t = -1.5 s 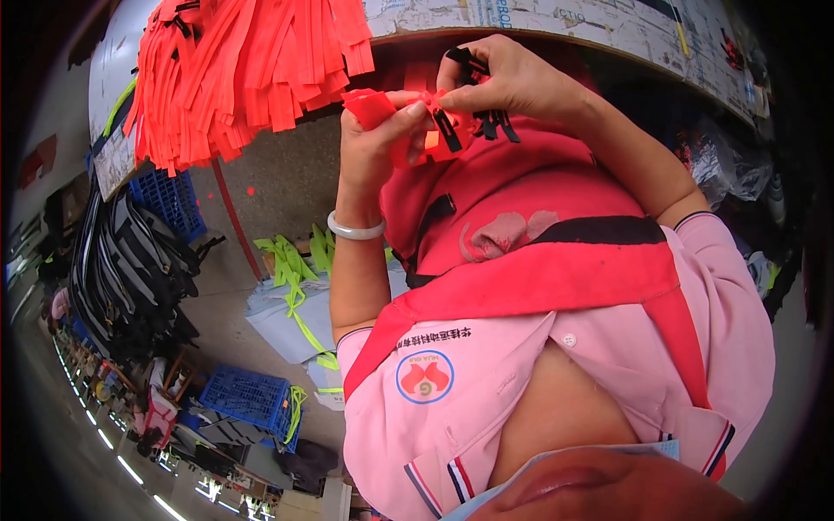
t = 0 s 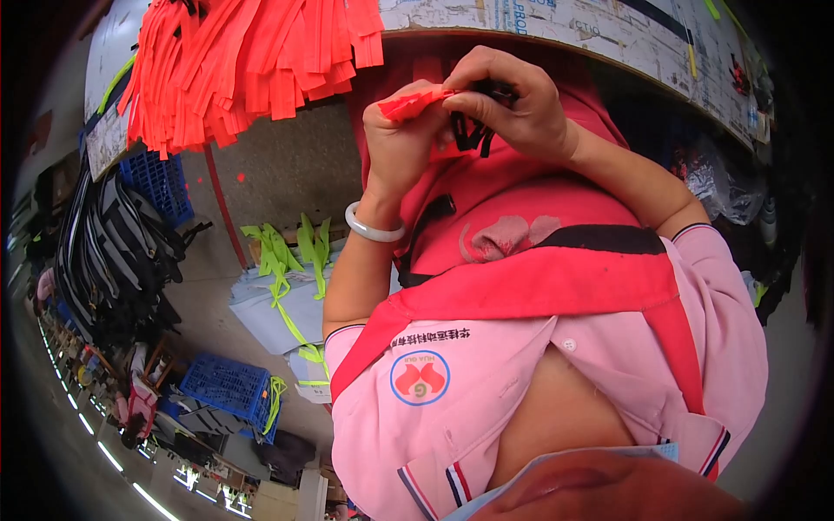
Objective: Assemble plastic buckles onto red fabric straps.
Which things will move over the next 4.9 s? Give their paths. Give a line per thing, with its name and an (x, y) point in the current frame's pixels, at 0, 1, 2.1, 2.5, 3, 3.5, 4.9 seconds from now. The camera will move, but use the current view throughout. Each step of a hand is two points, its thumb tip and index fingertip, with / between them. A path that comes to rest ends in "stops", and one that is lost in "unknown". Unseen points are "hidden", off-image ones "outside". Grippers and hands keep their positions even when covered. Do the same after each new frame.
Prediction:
bunch of red fabric straps: (414, 106) (418, 119) (423, 116) (422, 105) (431, 88) (488, 96) (420, 85)
bunch of black buckle pieces: (482, 107) (481, 116) (484, 113) (489, 110) (504, 84) (503, 51) (486, 101)
left hand: (448, 103)/(457, 98) (445, 110)/(452, 99) (447, 112)/(460, 95) (451, 111)/(460, 96) (462, 77)/(465, 69) (482, 48)/(492, 43) (456, 82)/(454, 82)
right hand: (455, 107)/(454, 91) (450, 118)/(448, 100) (454, 115)/(454, 100) (461, 105)/(458, 90) (478, 70)/(479, 71) (491, 33)/(498, 31) (460, 101)/(468, 91)

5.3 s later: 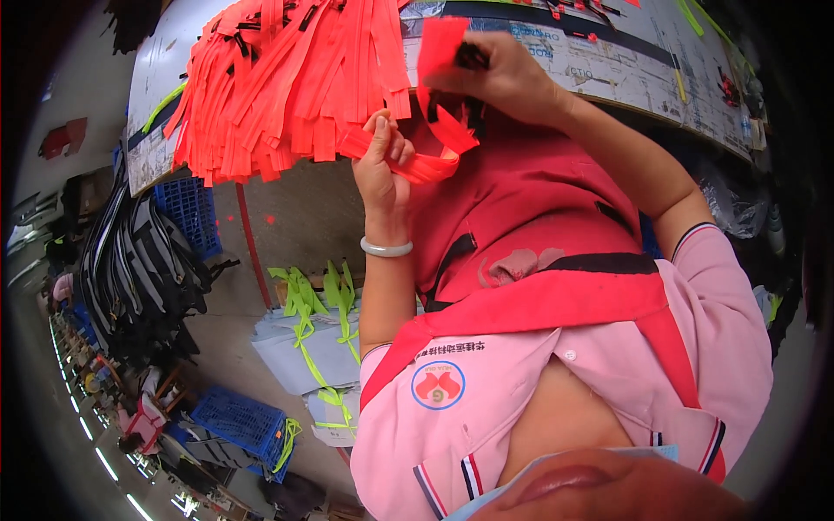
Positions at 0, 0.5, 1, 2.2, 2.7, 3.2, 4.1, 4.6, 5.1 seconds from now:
bunch of red fabric straps: (424, 165) (436, 175) (434, 141) (455, 143) (450, 139) (464, 155) (448, 157) stops
bunch of black buckle pieces: (472, 76) (427, 95) (474, 116) (494, 134) (490, 149) (492, 121) (508, 125) (513, 135) (509, 141)
left hand: (379, 121)/(386, 111) (414, 145)/(416, 139) (440, 126)/(450, 119) (456, 135)/(453, 129) (468, 123)/(469, 125) (492, 156)/(488, 160) (471, 144)/(474, 143) (465, 147)/(469, 134) (468, 149)/(475, 146)
right hand: (433, 84)/(424, 72) (392, 101)/(386, 98) (447, 116)/(447, 120) (469, 128)/(467, 124) (464, 141)/(478, 153) (464, 99)/(467, 116) (480, 119)/(478, 127) (483, 129)/(474, 128) (477, 136)/(476, 139)

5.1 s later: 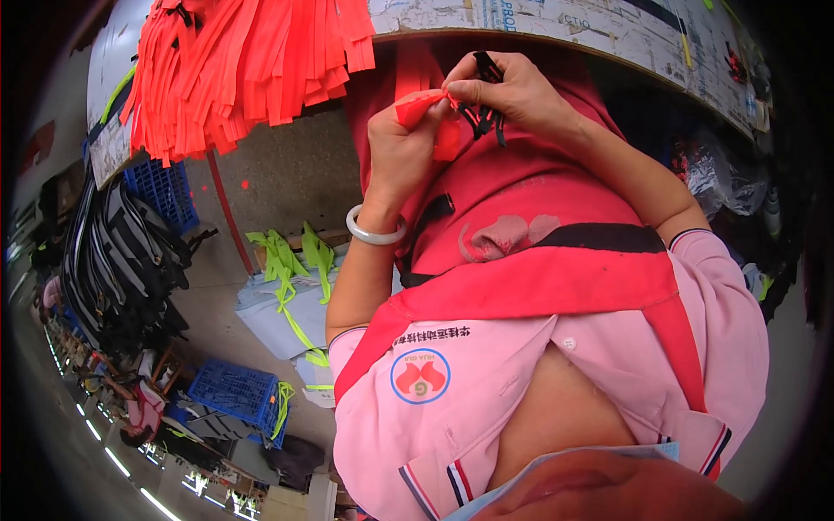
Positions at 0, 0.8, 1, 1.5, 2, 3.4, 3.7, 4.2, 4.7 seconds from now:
bunch of red fabric straps: (420, 112) (391, 108) (383, 109) (388, 113) (388, 103) (413, 113) (411, 111) (411, 103) (370, 113)
bunch of black buckle pieces: (490, 94) (486, 88) (488, 95) (488, 102) (481, 94) (475, 112) (473, 108) (478, 98) (452, 86)
left hand: (441, 103)/(449, 99) (426, 99)/(432, 90) (417, 100)/(425, 93) (421, 108)/(432, 105) (423, 100)/(431, 96) (439, 111)/(446, 106) (440, 107)/(444, 99) (440, 103)/(444, 89) (413, 98)/(410, 93)
right hand: (452, 88)/(451, 91) (448, 77)/(443, 81) (448, 91)/(447, 91) (451, 112)/(456, 111) (441, 97)/(447, 99) (444, 115)/(444, 100) (443, 112)/(440, 96) (446, 103)/(447, 88) (415, 79)/(412, 71)

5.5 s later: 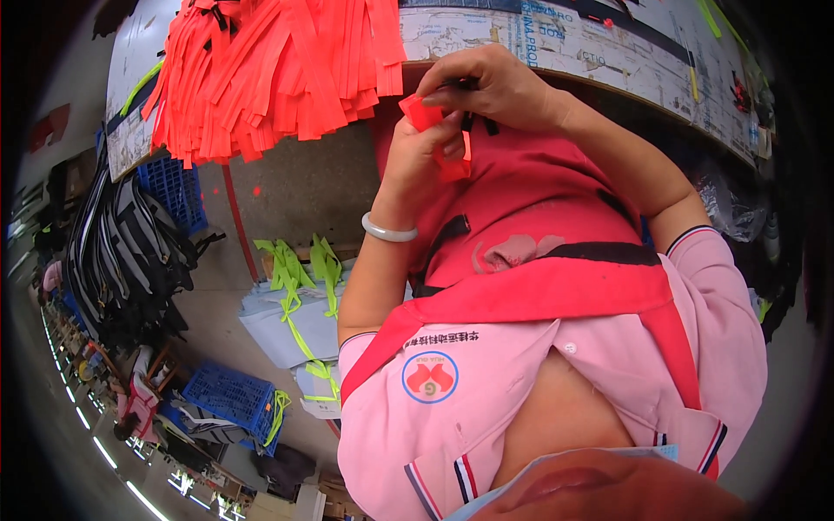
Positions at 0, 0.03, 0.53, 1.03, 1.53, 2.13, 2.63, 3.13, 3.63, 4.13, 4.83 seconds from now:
bunch of red fabric straps: (430, 122) (429, 120) (438, 128) (442, 127) (447, 138) (435, 143) (437, 138) (435, 138) (442, 142) (444, 139) (414, 137)
bunch of black buckle pieces: (472, 96) (475, 96) (489, 110) (479, 123) (491, 103) (514, 109) (508, 115) (508, 117) (503, 115) (496, 121) (500, 116)
left hand: (454, 119)/(457, 105) (456, 118)/(459, 105) (446, 109)/(446, 106) (466, 111)/(463, 110) (476, 131)/(478, 133) (463, 133)/(459, 130) (456, 128)/(462, 120) (456, 125)/(460, 116) (459, 129)/(464, 122) (461, 133)/(465, 128) (448, 126)/(450, 114)
right hand: (436, 97)/(427, 90) (441, 99)/(431, 91) (458, 100)/(462, 97) (455, 125)/(464, 131) (461, 95)/(464, 99) (479, 110)/(475, 107) (475, 109)/(467, 106) (472, 111)/(467, 107) (473, 125)/(469, 117) (468, 123)/(465, 121) (464, 104)/(459, 106)

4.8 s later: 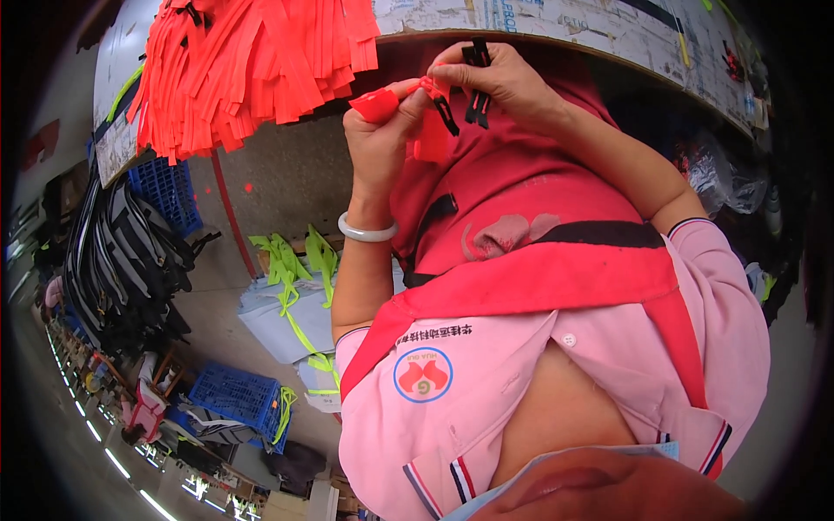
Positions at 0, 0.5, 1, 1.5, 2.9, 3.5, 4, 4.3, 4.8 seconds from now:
bunch of red fabric straps: (388, 109) (380, 111) (384, 114) (382, 116) (399, 122) (409, 123) (414, 116) (416, 113) (435, 78)
bunch of black buckle pieces: (478, 81) (482, 95) (482, 100) (480, 101) (469, 110) (466, 113) (470, 104) (473, 103) (502, 72)
left hand: (423, 94)/(424, 83) (404, 105)/(417, 98) (416, 110)/(427, 107) (414, 117)/(425, 114) (434, 116)/(437, 104) (438, 117)/(440, 109) (439, 110)/(441, 107) (443, 108)/(449, 102) (460, 70)/(465, 66)
right hand: (438, 71)/(434, 75) (439, 104)/(444, 108) (444, 112)/(452, 114) (447, 116)/(453, 117) (438, 118)/(433, 101) (438, 121)/(434, 107) (439, 112)/(437, 100) (444, 105)/(442, 93) (477, 56)/(479, 66)

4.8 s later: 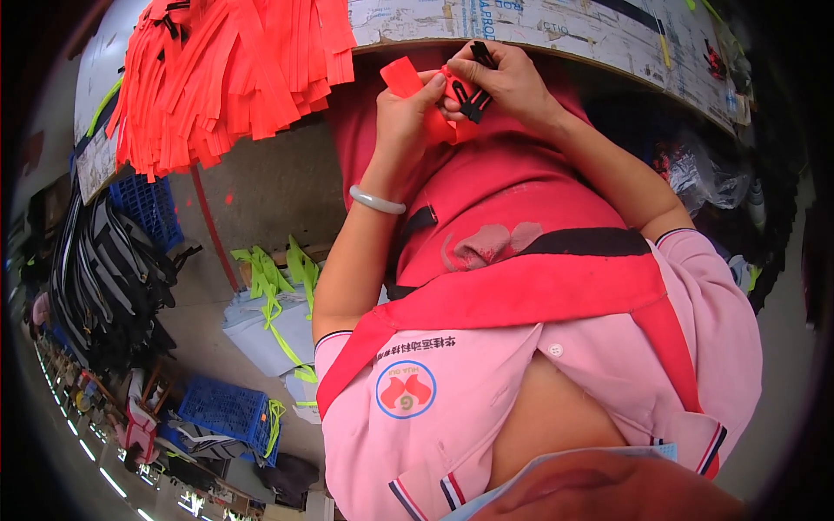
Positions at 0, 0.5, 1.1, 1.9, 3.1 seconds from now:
bunch of red fabric straps: (412, 89) (472, 95) (408, 81) (411, 145) (404, 110)
bunch of black buckle pieces: (480, 81) (477, 55) (478, 75) outside (440, 47)
left hand: (438, 79)/(443, 75) (461, 50)/(472, 42) (444, 70)/(446, 65) (369, 99)/(380, 96) (370, 87)/(401, 78)
right hand: (455, 64)/(456, 75) (462, 38)/(471, 34) (455, 78)/(457, 75) outside (408, 69)/(411, 70)

